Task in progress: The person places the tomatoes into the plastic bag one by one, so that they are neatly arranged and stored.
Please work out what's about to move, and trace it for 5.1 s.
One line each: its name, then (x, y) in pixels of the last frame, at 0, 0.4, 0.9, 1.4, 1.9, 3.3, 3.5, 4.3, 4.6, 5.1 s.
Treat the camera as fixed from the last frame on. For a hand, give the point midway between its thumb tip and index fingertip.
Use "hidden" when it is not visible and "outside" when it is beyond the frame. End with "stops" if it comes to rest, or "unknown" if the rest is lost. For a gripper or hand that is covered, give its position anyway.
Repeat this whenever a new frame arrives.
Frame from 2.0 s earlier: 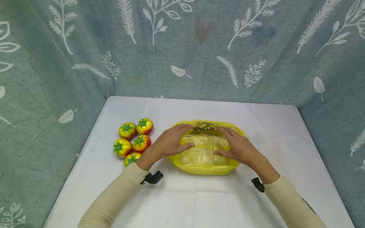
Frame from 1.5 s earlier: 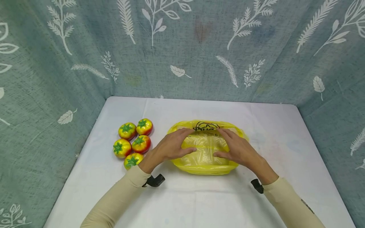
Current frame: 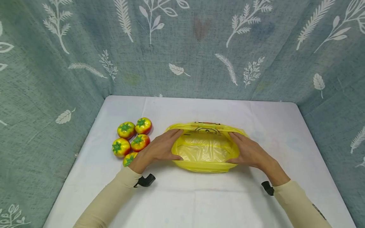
left hand: (177, 144) (175, 144) (176, 142) (177, 142) (175, 141) (173, 141) (174, 141) (174, 137) (165, 135) (131, 139)

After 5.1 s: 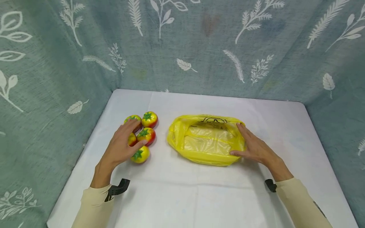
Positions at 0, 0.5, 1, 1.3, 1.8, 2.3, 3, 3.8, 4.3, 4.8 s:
yellow-red tomato: (140, 154) (140, 154) (140, 154) (140, 154) (140, 154) (141, 155) (146, 150) (174, 135) (189, 129) (201, 125)
left hand: (138, 132) (131, 145) (126, 152) (128, 156) (133, 155) (133, 155) (138, 151) (166, 135) (181, 129) (193, 124)

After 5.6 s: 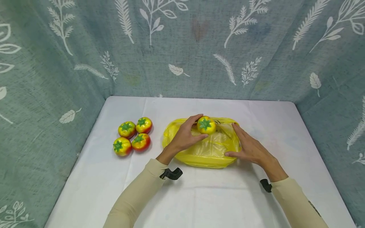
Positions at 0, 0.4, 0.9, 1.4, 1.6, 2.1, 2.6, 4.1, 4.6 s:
yellow-red tomato: (206, 125) (212, 124) (220, 125) (224, 128) (223, 131) (222, 130) (221, 131) (219, 133) (219, 133)
left hand: (199, 125) (204, 124) (212, 125) (216, 128) (216, 130) (215, 129) (214, 129) (216, 125) (212, 117)

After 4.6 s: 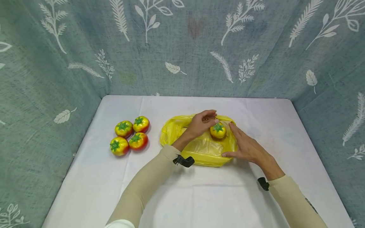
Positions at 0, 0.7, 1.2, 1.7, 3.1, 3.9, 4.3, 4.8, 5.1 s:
yellow-red tomato: (119, 146) (119, 146) (119, 146) (119, 146) (119, 146) (118, 146) (110, 146) (108, 130) (118, 122)
left hand: (210, 116) (168, 110) (122, 120) (98, 137) (111, 144) (110, 145) (102, 145) (101, 129) (110, 122)

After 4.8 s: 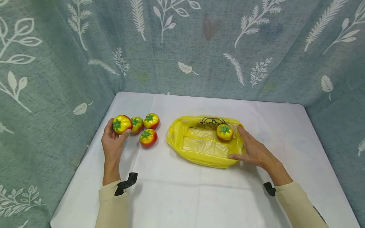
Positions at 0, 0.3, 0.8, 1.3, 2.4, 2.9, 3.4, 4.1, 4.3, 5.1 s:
yellow-red tomato: (122, 124) (132, 118) (154, 109) (181, 109) (215, 126) (220, 133) (221, 138) (222, 144) (223, 145) (222, 149)
left hand: (115, 124) (124, 117) (147, 108) (173, 107) (209, 125) (213, 132) (215, 137) (216, 144) (217, 145) (217, 148)

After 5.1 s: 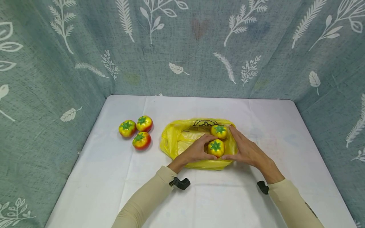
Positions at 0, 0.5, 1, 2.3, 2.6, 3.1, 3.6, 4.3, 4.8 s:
left hand: (211, 148) (210, 145) (203, 134) (140, 114) (124, 113) (116, 121) (118, 124) (119, 124) (118, 121)

